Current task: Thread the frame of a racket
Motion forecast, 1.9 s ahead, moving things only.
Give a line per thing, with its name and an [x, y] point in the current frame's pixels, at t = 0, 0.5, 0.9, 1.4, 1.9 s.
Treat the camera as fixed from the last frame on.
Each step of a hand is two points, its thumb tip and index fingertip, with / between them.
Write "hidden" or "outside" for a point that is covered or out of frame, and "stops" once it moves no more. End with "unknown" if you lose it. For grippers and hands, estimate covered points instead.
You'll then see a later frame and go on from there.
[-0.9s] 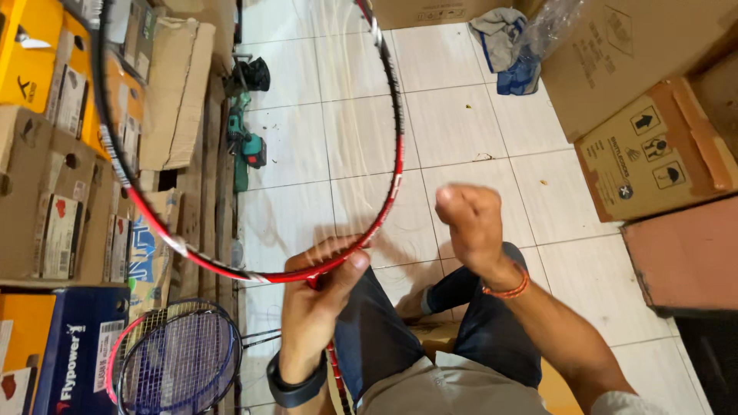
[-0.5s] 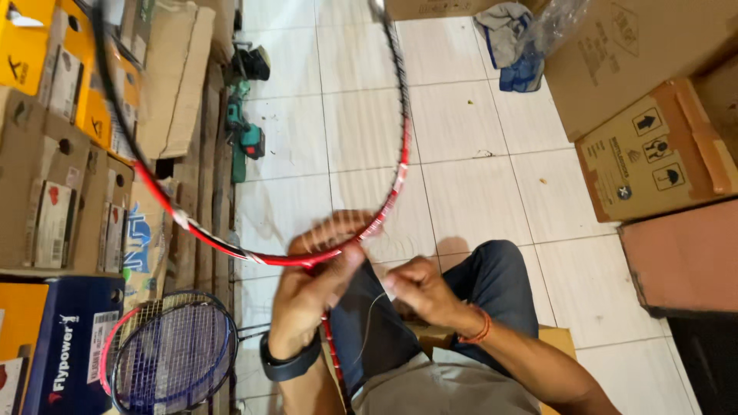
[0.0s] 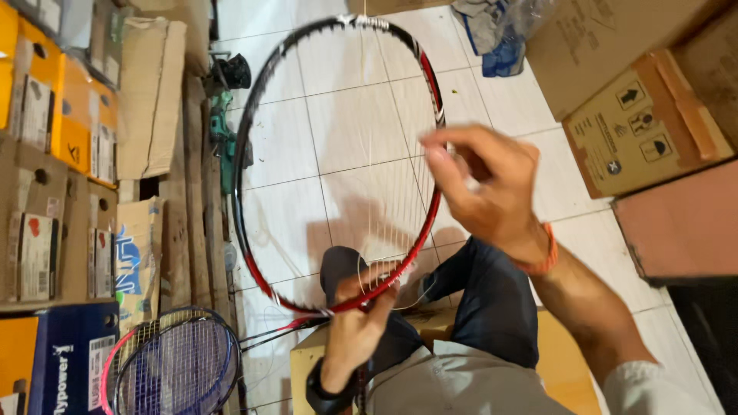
red and black badminton racket: [339, 173] [361, 206] [334, 195] [339, 199] [328, 185]
thin white racket string: [392, 173] [407, 189] [386, 199] [375, 204] [364, 192]
left hand: [398, 287]/[408, 268] [407, 301]/[418, 285] [399, 292]/[407, 277] [399, 294]/[405, 279] [398, 287]/[395, 267]
right hand: [432, 148]/[428, 144] [400, 108]/[411, 121] [398, 200]/[395, 187] [384, 237]/[401, 242] [430, 213]/[431, 222]

